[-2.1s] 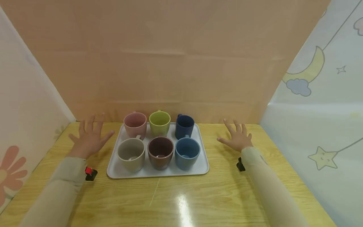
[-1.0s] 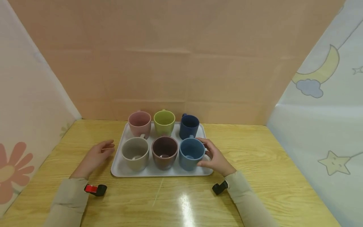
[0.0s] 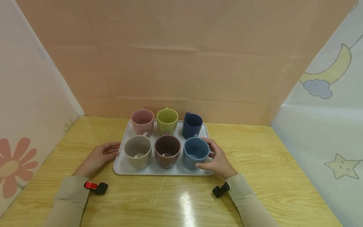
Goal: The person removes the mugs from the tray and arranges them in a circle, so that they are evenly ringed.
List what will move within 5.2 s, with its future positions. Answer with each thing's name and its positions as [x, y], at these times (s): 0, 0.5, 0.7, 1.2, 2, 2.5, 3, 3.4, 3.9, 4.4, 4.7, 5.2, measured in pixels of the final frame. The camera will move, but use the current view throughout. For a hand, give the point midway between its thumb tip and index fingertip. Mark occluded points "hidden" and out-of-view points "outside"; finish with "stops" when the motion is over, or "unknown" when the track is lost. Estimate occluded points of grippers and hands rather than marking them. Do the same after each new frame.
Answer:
light blue mug: [196, 153] [211, 144] [219, 138] [232, 127] [238, 124] stops
navy blue mug: [192, 125] [192, 125] [192, 125] [192, 125] [192, 125] [192, 125] [192, 125] [192, 125] [192, 126] [192, 127] [193, 129] [206, 131]
right hand: [201, 153] [218, 144] [227, 138] [239, 124] [245, 122] [249, 121] [232, 123] [205, 126] [195, 126] [196, 126] [197, 129] [211, 131]

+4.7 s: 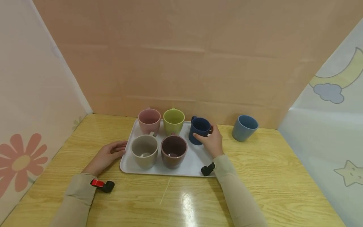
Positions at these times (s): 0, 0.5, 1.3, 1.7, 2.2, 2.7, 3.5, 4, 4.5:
navy blue mug: [200, 131] [213, 133] [229, 136] stops
right hand: [203, 130] [218, 132] [236, 135] [236, 137] [238, 137] [244, 131] [202, 139] [184, 151] [177, 150]

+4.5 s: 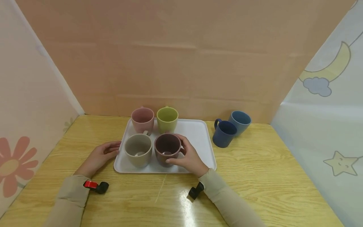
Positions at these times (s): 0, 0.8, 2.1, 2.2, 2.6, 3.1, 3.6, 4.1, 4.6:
brown mug: [167, 149] [173, 150] [232, 123] [238, 122] [257, 123] [265, 129] [261, 135] stops
right hand: [172, 148] [176, 146] [241, 116] [247, 115] [266, 116] [276, 123] [272, 129] stops

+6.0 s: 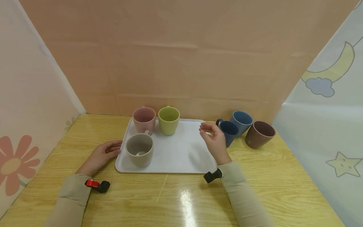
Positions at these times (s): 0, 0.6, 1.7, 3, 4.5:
lime green mug: [168, 120] [168, 120] [170, 124] [200, 145] [238, 156]
right hand: [203, 128] [178, 122] [172, 119] [205, 140] [247, 150]

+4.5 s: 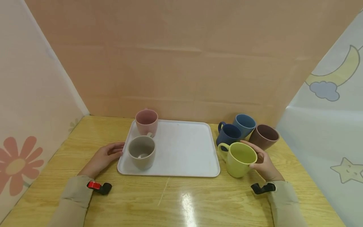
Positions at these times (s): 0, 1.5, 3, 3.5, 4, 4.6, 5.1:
beige mug: [142, 152] [142, 152] [142, 152] [142, 151] [142, 151] [152, 153] [172, 151]
right hand: [250, 153] [252, 148] [165, 153] [146, 152] [144, 152] [154, 154] [174, 152]

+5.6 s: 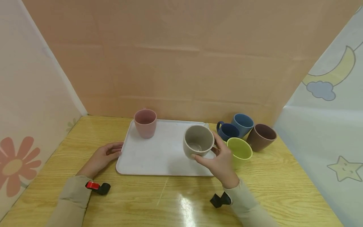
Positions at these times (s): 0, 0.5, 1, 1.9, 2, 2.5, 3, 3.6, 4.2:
beige mug: [198, 142] [230, 134] [264, 132] [276, 146] [276, 146] [273, 150] stops
right hand: [203, 144] [237, 136] [271, 133] [287, 146] [286, 146] [283, 150] [281, 151] [293, 147] [266, 144]

